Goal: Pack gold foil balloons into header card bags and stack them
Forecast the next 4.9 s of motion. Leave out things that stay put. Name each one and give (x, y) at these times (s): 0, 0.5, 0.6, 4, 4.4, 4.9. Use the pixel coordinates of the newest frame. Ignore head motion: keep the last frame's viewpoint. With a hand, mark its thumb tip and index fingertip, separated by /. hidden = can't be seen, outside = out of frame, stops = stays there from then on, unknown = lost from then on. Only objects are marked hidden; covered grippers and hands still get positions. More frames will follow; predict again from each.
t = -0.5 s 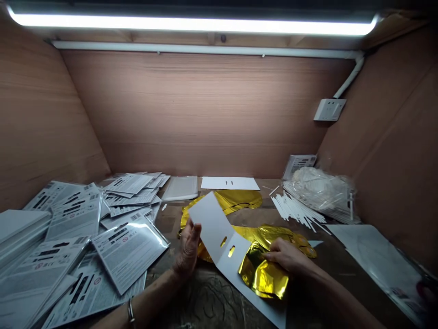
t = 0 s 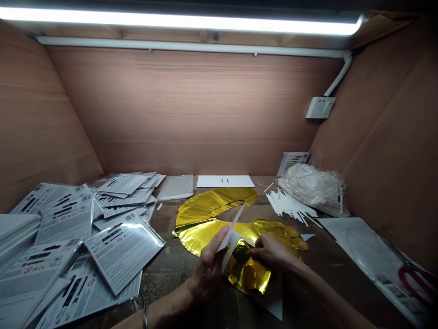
white printed header card: (236, 249) (257, 266) (256, 265) (237, 239) (241, 298) (244, 306)
clear plastic bag: hidden hidden hidden (192, 214) (224, 258) (225, 255)
left hand: (226, 248)/(229, 229) (251, 294)/(255, 257) (262, 319)/(256, 260) (184, 197)/(186, 201) (222, 242)/(215, 241) (222, 239)/(217, 239)
right hand: (250, 254)/(261, 261) (258, 240)/(256, 246) (263, 242)/(263, 246) (251, 233)/(242, 244) (248, 283)/(253, 291) (254, 295)/(259, 301)

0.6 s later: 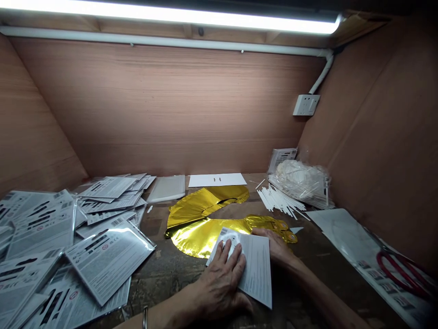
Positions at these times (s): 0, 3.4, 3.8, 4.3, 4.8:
white printed header card: (248, 263) (228, 238) (233, 297) (237, 305) (245, 295)
clear plastic bag: hidden (184, 216) (216, 258) (217, 255) (217, 252)
left hand: (254, 316)/(248, 258) (174, 199)/(177, 203) (214, 242)/(207, 242) (214, 240)/(209, 240) (208, 237)/(208, 248)
right hand: (255, 240)/(255, 243) (241, 232)/(233, 243) (240, 282)/(246, 288) (246, 293)/(251, 298) (249, 278)/(251, 289)

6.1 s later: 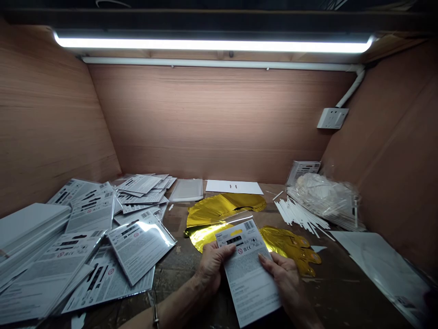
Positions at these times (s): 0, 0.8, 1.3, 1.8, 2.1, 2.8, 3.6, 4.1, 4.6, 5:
white printed header card: (248, 271) (244, 250) (241, 248) (246, 240) (249, 244) (236, 234) (234, 231) (234, 228) (235, 236) (236, 237)
clear plastic bag: (245, 256) (244, 250) (241, 250) (246, 244) (250, 248) (237, 239) (235, 235) (235, 232) (236, 240) (238, 241)
white plastic straw: hidden hidden hidden hidden hidden hidden (283, 255) (271, 241) hidden hidden
left hand: (236, 247)/(239, 243) (239, 236)/(239, 230) (246, 257)/(252, 266) (244, 244)/(248, 234) (249, 246)/(253, 244) (239, 256)/(233, 230) (240, 248)/(237, 253) (239, 244)/(237, 246) (237, 262)/(240, 260) (241, 261)/(240, 262)
right hand: (260, 254)/(259, 263) (248, 276)/(248, 295) (246, 263)/(246, 279) (248, 268)/(249, 285) (248, 270)/(251, 290) (315, 231)/(319, 235) (305, 264)/(303, 275) (287, 248)/(285, 259) (264, 250)/(265, 251) (267, 269)/(266, 267)

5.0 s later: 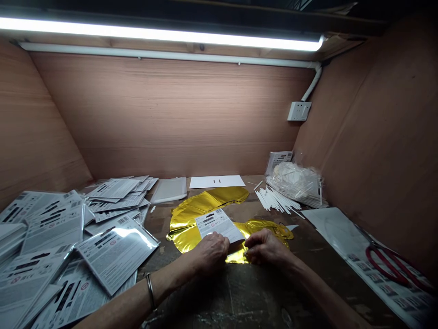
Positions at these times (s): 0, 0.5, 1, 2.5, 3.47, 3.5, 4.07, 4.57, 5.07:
clear plastic bag: (220, 232) (220, 232) (219, 234) hidden (219, 241) stops
left hand: (224, 250)/(224, 251) (223, 250)/(223, 251) (233, 237)/(231, 224) unknown
right hand: (248, 252)/(247, 251) (249, 251)/(244, 252) (247, 249)/(242, 254) (261, 289)/(259, 290) (246, 256)/(245, 255) (246, 256)/(244, 255) (248, 271)/(243, 275) (261, 275)/(264, 286) (248, 247)/(247, 252)

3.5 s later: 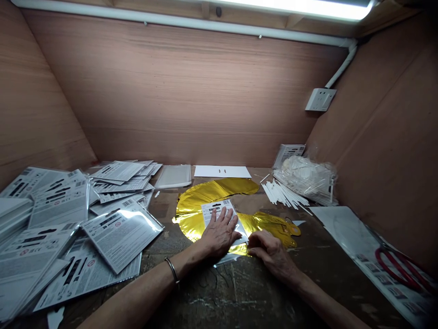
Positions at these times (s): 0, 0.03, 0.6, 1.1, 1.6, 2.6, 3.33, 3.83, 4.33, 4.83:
white printed header card: (224, 224) (224, 224) (225, 225) hidden hidden (224, 227) (219, 205) (166, 162) (123, 167) (118, 168)
clear plastic bag: (225, 230) (225, 230) (226, 231) (225, 230) (225, 229) (224, 229) (219, 205) (166, 162) (123, 167) (118, 168)
gold foil balloon: (194, 221) (194, 221) (194, 221) (194, 221) (194, 221) (194, 221) (194, 221) (194, 221) (206, 216) (212, 218)
right hand: (252, 247)/(251, 247) (252, 247)/(250, 246) (254, 262)/(249, 265) (268, 268)/(270, 279) (254, 239)/(253, 243) (243, 237)/(247, 235) (237, 213)/(242, 224) unknown

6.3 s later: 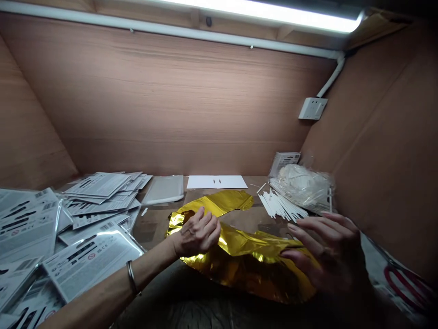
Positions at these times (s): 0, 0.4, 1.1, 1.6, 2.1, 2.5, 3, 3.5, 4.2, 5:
gold foil balloon: (236, 256) (238, 261) (238, 261) (240, 265) (233, 257) (241, 254) (225, 252) (232, 275) (234, 277) (219, 242)
left hand: (215, 233)/(220, 227) (209, 265)/(211, 261) (193, 236)/(189, 233) (190, 230)/(189, 229) (189, 213)/(183, 203) (206, 194)/(203, 180) (190, 195)/(185, 185) (184, 213)/(182, 207) (185, 204)/(188, 205) (213, 201)/(213, 196)
right hand: (290, 245)/(291, 227) (283, 299)/(269, 266) (279, 286)/(267, 258) (277, 294)/(266, 265) (260, 290)/(251, 257) (281, 252)/(277, 232) (236, 244)/(229, 235) (288, 278)/(261, 264) (316, 316)/(274, 291) unknown

